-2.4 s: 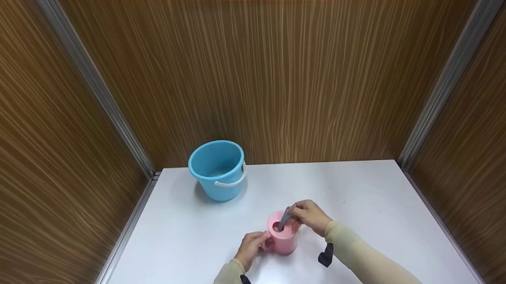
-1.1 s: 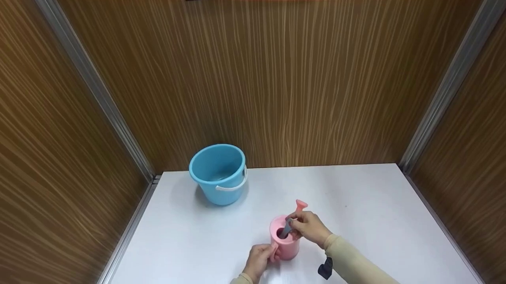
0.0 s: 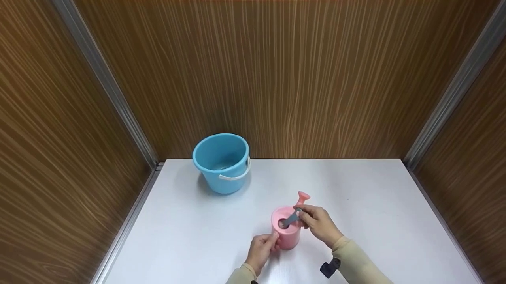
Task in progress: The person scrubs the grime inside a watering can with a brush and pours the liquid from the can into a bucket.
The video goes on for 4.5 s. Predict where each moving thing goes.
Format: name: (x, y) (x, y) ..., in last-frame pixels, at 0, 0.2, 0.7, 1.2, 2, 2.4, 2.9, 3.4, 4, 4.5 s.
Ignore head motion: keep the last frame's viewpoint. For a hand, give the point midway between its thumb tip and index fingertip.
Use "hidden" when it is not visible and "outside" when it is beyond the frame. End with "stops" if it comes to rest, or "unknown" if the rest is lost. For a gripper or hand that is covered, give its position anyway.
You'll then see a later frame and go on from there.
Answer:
right hand: (299, 208) (300, 208) (301, 209) (299, 206) (289, 204) (286, 210) (291, 218) (294, 219) (293, 208) (307, 199)

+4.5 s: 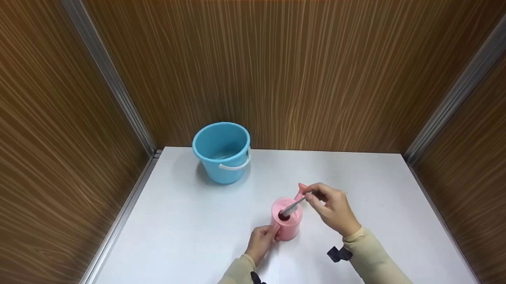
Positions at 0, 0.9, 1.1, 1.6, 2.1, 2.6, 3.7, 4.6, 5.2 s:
blue scrubbing brush: (294, 205) (357, 202) (379, 205) (413, 225) (421, 228) (415, 230) (403, 226) stops
right hand: (310, 192) (389, 202) (411, 208) (447, 233) (457, 238) (445, 237) (427, 236) stops

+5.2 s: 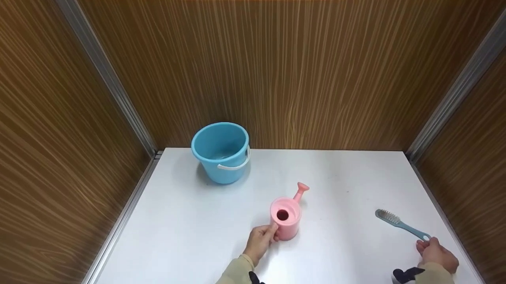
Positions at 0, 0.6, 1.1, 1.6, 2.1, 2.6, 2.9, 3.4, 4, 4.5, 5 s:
pink watering can: (285, 219) (286, 219) (286, 219) (286, 218) (286, 218) (285, 218) (282, 218) (273, 218) (252, 219) (234, 220) (221, 222)
left hand: (283, 227) (282, 227) (282, 227) (283, 227) (282, 227) (282, 227) (280, 229) (269, 229) (247, 230) (228, 233) (215, 236)
right hand: (433, 236) (424, 222) (383, 200) (330, 198) (304, 208) (301, 207) (299, 206) (288, 206) (267, 206) (248, 207) (235, 210)

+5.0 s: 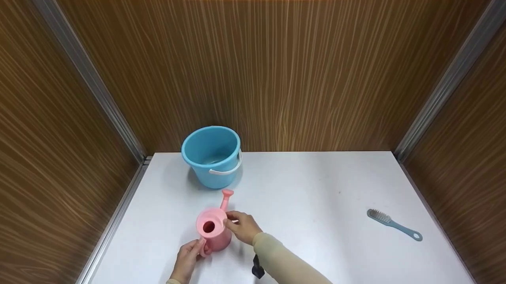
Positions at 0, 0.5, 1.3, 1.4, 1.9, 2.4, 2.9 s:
left hand: (208, 243) (201, 244) (202, 244) (202, 244) (198, 238) (177, 212) (172, 176)
right hand: (228, 215) (220, 217) (220, 216) (220, 216) (227, 212) (246, 191) (251, 172)

